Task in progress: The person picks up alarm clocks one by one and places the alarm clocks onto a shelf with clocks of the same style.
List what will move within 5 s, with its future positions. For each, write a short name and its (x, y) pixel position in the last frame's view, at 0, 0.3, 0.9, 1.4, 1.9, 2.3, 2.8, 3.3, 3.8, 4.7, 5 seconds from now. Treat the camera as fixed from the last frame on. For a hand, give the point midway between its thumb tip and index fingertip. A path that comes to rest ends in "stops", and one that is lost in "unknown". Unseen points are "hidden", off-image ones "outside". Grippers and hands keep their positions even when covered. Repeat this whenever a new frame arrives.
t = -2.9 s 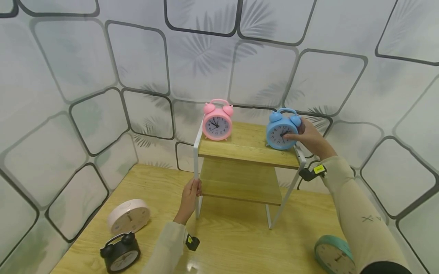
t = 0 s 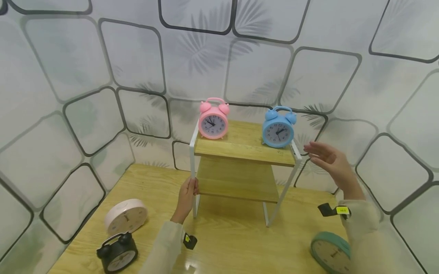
left hand: (196, 183) (196, 183) (196, 183) (196, 183) (196, 183) (196, 183) (197, 180) (193, 180) (184, 193) (154, 214) (149, 219)
right hand: (310, 152) (304, 162) (290, 179) (281, 189) (281, 190) (280, 192) (279, 194) stops

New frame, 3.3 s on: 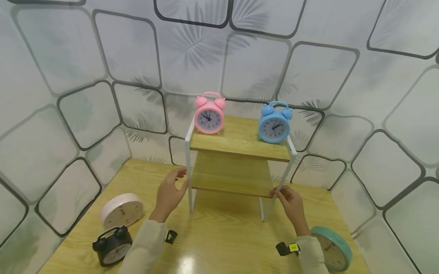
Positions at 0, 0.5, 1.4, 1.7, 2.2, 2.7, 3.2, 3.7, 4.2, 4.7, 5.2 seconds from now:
black twin-bell alarm clock: (114, 246) (114, 246) (114, 246) (114, 246) (114, 246) (114, 246) (114, 246) (123, 241) (126, 239) (129, 238) (133, 235)
left hand: (189, 175) (180, 188) (150, 208) (144, 214) (139, 225) (134, 233) (134, 230) (128, 230) (130, 225) (130, 229) (132, 228)

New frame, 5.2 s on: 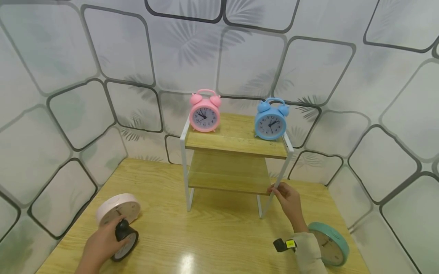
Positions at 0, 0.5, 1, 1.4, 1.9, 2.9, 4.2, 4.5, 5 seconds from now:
black twin-bell alarm clock: (123, 241) (124, 238) (125, 235) (124, 234) (124, 234) (126, 232) (129, 173) (133, 158) (159, 130)
left hand: (129, 229) (125, 224) (125, 233) (118, 232) (121, 235) (126, 235) (128, 173) (133, 156) (159, 127)

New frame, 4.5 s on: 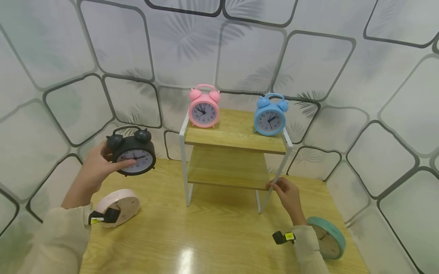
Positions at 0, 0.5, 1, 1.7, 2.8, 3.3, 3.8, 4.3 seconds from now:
black twin-bell alarm clock: (133, 153) (158, 124) (197, 109) (240, 123) stops
left hand: (132, 152) (158, 122) (196, 107) (237, 121) (239, 121) (239, 118) (237, 122) (233, 123)

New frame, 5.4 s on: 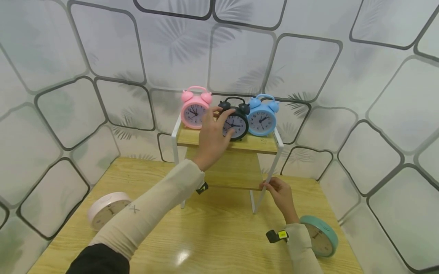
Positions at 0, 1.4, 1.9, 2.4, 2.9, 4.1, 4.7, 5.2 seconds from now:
left hand: (234, 120) (243, 124) (241, 122) (240, 120) (241, 118) (241, 136) (216, 174) (170, 176)

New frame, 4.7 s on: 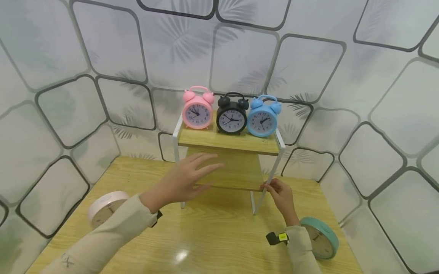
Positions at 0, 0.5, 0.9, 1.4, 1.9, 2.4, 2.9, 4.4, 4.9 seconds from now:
left hand: (218, 175) (171, 176) (146, 176) (130, 187) (128, 194) (119, 200) (121, 199) (107, 208) (109, 214)

